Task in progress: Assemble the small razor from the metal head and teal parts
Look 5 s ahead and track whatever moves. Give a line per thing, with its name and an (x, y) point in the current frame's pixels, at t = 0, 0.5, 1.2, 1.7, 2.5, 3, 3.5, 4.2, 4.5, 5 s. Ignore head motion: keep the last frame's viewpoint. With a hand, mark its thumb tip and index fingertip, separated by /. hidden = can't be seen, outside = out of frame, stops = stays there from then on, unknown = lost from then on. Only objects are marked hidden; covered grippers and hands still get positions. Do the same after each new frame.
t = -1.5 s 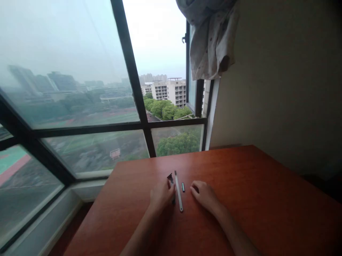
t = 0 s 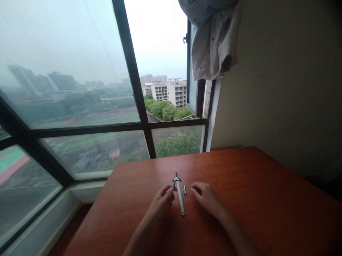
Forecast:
metal razor handle: (172, 189) (175, 196) (176, 196) (176, 195) (172, 188) stops
teal razor cartridge: (178, 179) (184, 189) (185, 192) (185, 191) (225, 188) (231, 188) stops
left hand: (175, 188)/(175, 191) (175, 186)/(174, 205) (178, 189)/(174, 207) (180, 190)/(173, 207) (172, 185)/(171, 198) stops
right hand: (193, 189)/(191, 192) (187, 196)/(184, 185) (186, 200)/(182, 187) (186, 200)/(182, 187) (229, 194)/(225, 192) (237, 190)/(231, 189) (216, 189)/(210, 181) (192, 193)/(188, 188) (191, 191)/(188, 187) (180, 201)/(179, 194)

